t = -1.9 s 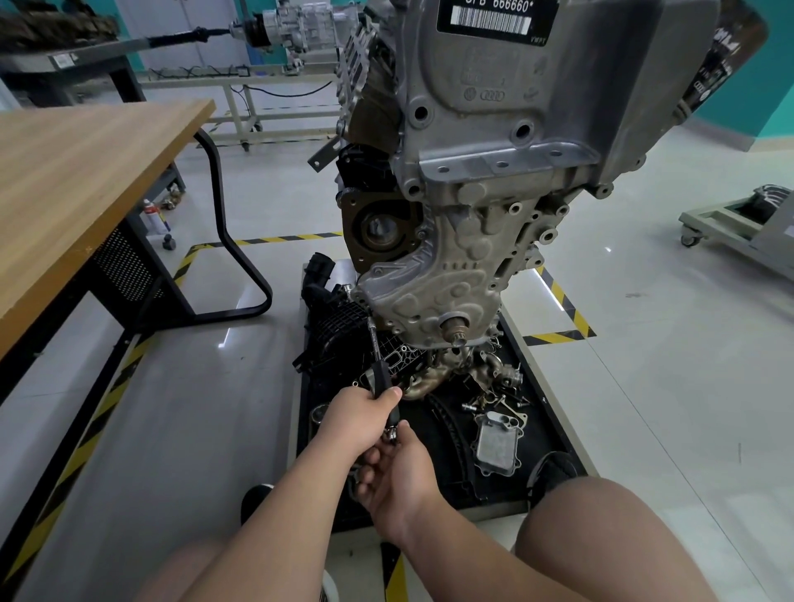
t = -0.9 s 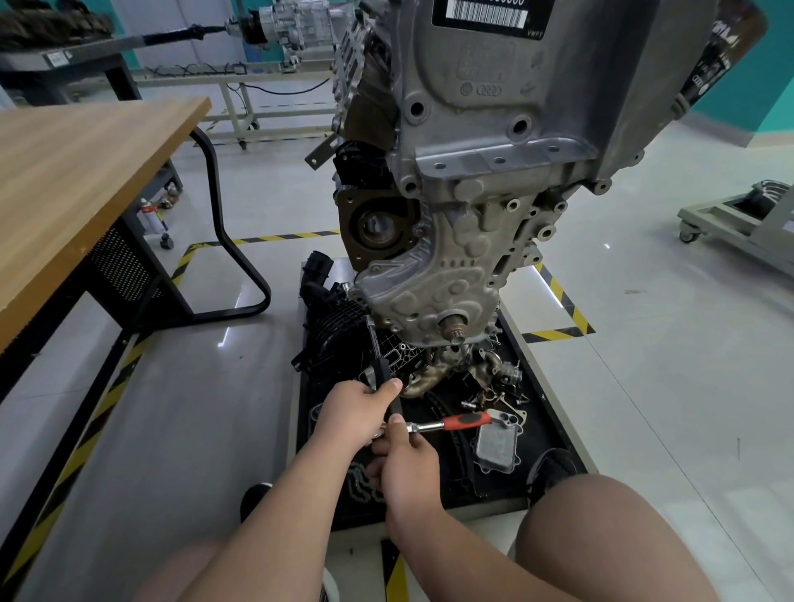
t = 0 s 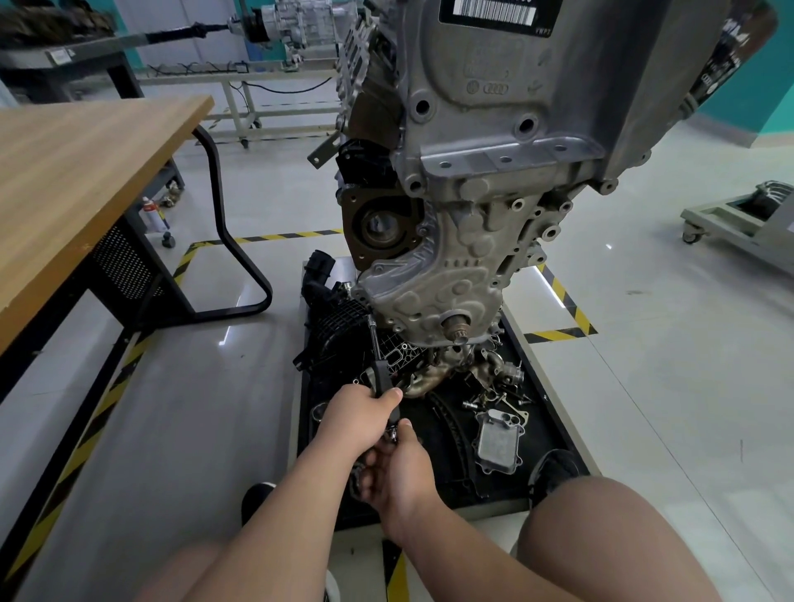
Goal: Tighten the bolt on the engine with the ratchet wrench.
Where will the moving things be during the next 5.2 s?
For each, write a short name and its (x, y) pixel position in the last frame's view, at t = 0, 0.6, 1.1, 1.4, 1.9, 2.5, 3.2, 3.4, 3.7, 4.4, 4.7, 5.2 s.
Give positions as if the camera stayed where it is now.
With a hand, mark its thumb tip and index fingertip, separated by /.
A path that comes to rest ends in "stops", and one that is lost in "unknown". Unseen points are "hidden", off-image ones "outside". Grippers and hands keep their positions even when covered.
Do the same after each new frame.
right hand: (397, 418)/(360, 441) (379, 427)/(391, 436) (401, 416)/(369, 440) (404, 417)/(367, 444) (402, 416)/(371, 446) (382, 422)/(379, 444) (404, 418)/(365, 440) (406, 415)/(369, 440) (404, 415)/(369, 437) (376, 422)/(380, 436) (389, 416)/(373, 440) (403, 409)/(375, 443)

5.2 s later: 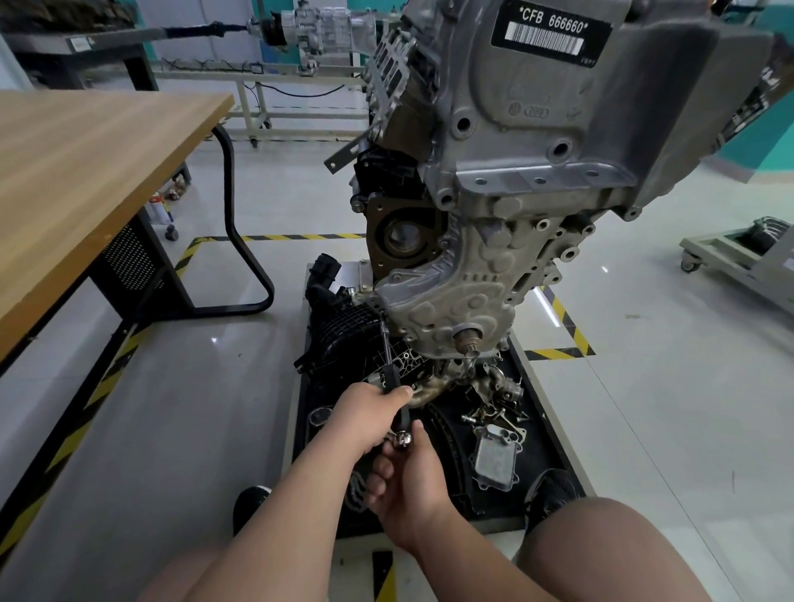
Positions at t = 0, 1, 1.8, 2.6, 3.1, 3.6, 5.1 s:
right hand: (414, 419)/(385, 452) (397, 430)/(380, 438) (399, 424)/(372, 441) (401, 423)/(374, 438) (404, 419)/(383, 435) stops

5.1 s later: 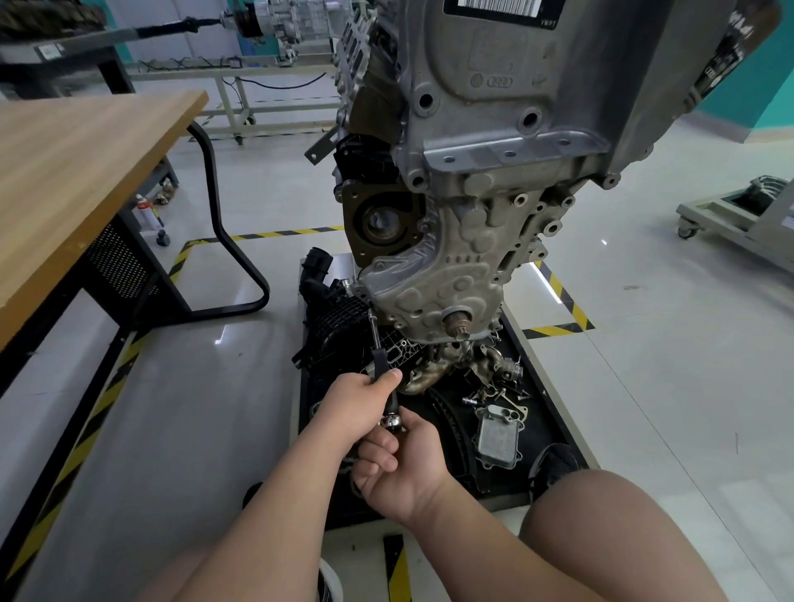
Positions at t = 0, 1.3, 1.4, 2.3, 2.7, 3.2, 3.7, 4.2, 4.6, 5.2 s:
red-handled ratchet wrench with black extension: (392, 421) (396, 419) (395, 421) (399, 413) (394, 415) (400, 416) (390, 409) (394, 412) (393, 417) (532, 439)
left hand: (394, 366)/(387, 402) (398, 370)/(390, 404) (394, 369)/(388, 403) (396, 372)/(386, 404) (396, 376)/(369, 400) (402, 365)/(387, 406) (388, 365)/(384, 403) (396, 368)/(380, 402) (364, 381)/(378, 383) (386, 373)/(395, 387)
right hand: (397, 406)/(376, 426) (396, 405)/(376, 422) (397, 407)/(373, 420) (386, 404)/(384, 386) (407, 394)/(379, 412) (415, 394)/(375, 407) (397, 394)/(383, 410) (405, 389)/(385, 396) (407, 390)/(387, 414) (528, 406)/(523, 469)

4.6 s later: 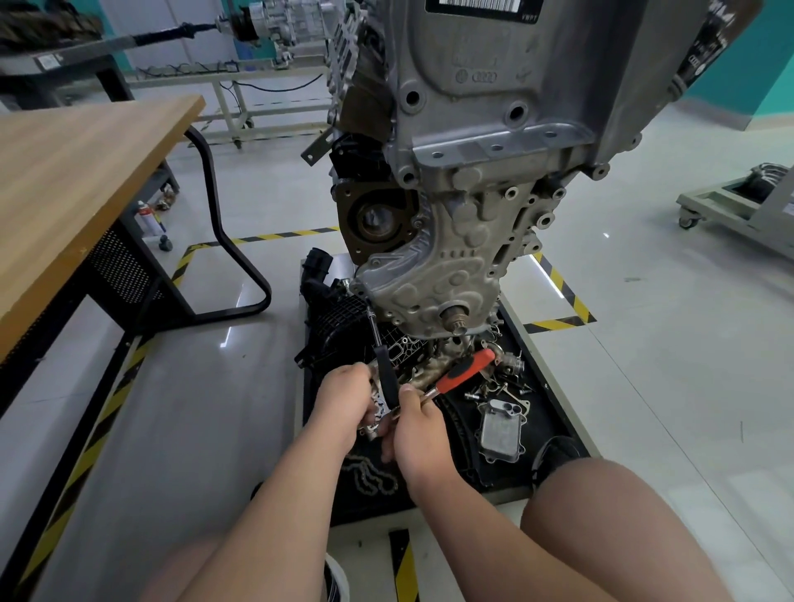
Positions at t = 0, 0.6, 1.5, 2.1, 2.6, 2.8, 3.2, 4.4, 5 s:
red-handled ratchet wrench with black extension: (392, 411) (527, 428) (623, 440) (617, 453) (617, 453) (617, 455) (617, 452) outside outside
left hand: (363, 377)/(377, 378) (384, 368)/(392, 381) (422, 375)/(423, 373) (409, 357)/(417, 359) (409, 358)/(416, 356) (413, 356)/(419, 356) (415, 347)/(418, 343) outside outside
right hand: (405, 384)/(385, 408) (522, 396)/(518, 457) (613, 408)/(583, 428) (600, 418)/(573, 439) (602, 424)/(575, 447) (602, 425)/(576, 448) (610, 419)/(570, 447) outside outside

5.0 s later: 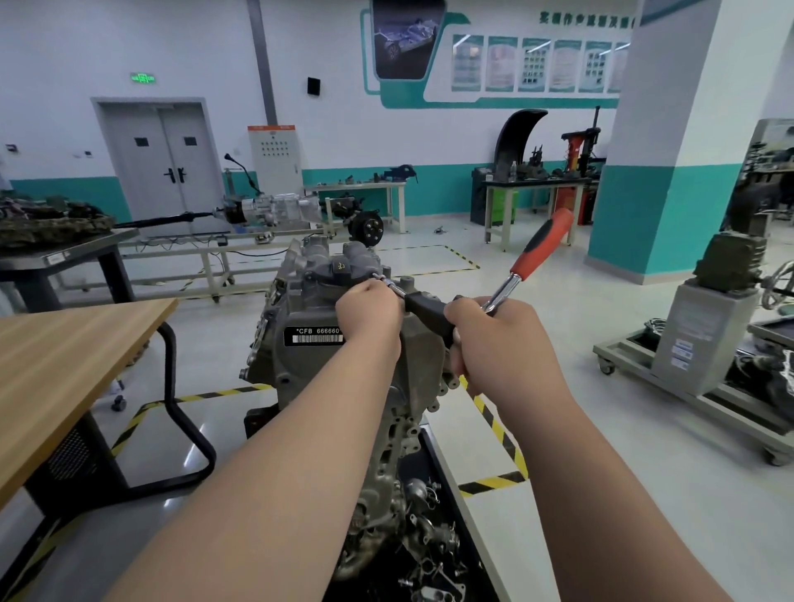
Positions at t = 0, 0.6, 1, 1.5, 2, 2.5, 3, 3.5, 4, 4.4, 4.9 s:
red-handled ratchet wrench with black extension: (478, 317) (437, 341) (436, 352) (415, 389) (423, 340) (430, 348) (429, 378) (435, 357) (437, 335) (439, 375) (434, 383)
left hand: (374, 289)/(390, 278) (390, 310)/(429, 314) (385, 302)/(420, 317) (403, 306)/(412, 330) (411, 312)/(407, 319) (400, 292)/(421, 325) (408, 304)/(414, 325) (414, 311)/(421, 325) (424, 308)/(433, 320) (412, 297)/(417, 319) (411, 315)/(419, 330)
right hand: (458, 313)/(458, 338) (424, 320)/(435, 329) (435, 321)/(409, 353) (423, 356)/(387, 352) (400, 334)/(420, 337) (433, 318)/(405, 335) (429, 356)/(412, 342) (434, 328)/(400, 336) (414, 329)/(431, 323) (442, 344)/(406, 339) (436, 352)/(399, 360)

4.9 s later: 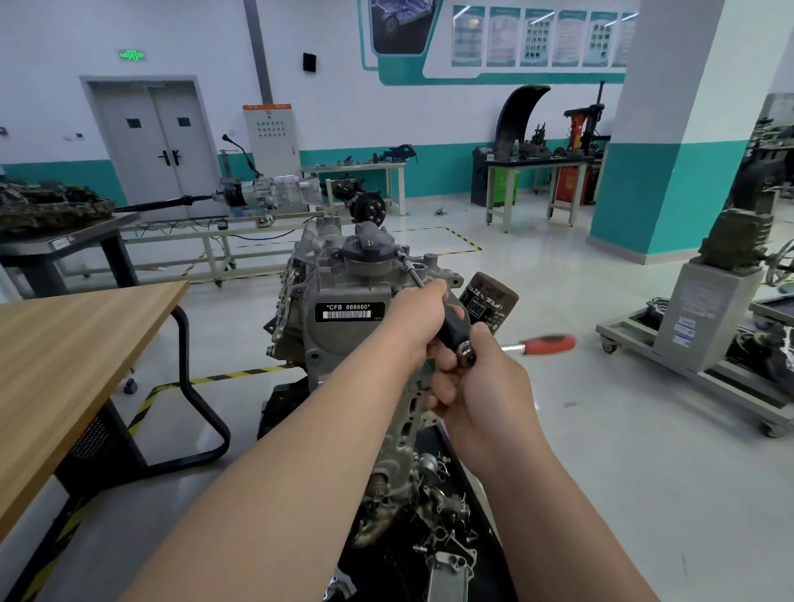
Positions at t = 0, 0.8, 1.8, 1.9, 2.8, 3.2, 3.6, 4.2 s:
red-handled ratchet wrench with black extension: (466, 354) (469, 308) (461, 317) (441, 315) (481, 340) (479, 325) (483, 318) (479, 301)
left hand: (440, 290)/(450, 304) (428, 269)/(443, 292) (437, 284)/(443, 296) (441, 288)/(441, 300) (388, 241)/(393, 240) (388, 248)/(402, 253) (396, 243)/(416, 256) (408, 254)/(417, 251)
right hand: (469, 324)/(435, 331) (446, 292)/(443, 302) (441, 304)/(449, 310) (429, 314)/(446, 284) (480, 310)/(464, 323) (477, 293)/(459, 311) (479, 287)/(462, 302) (481, 268)/(463, 295)

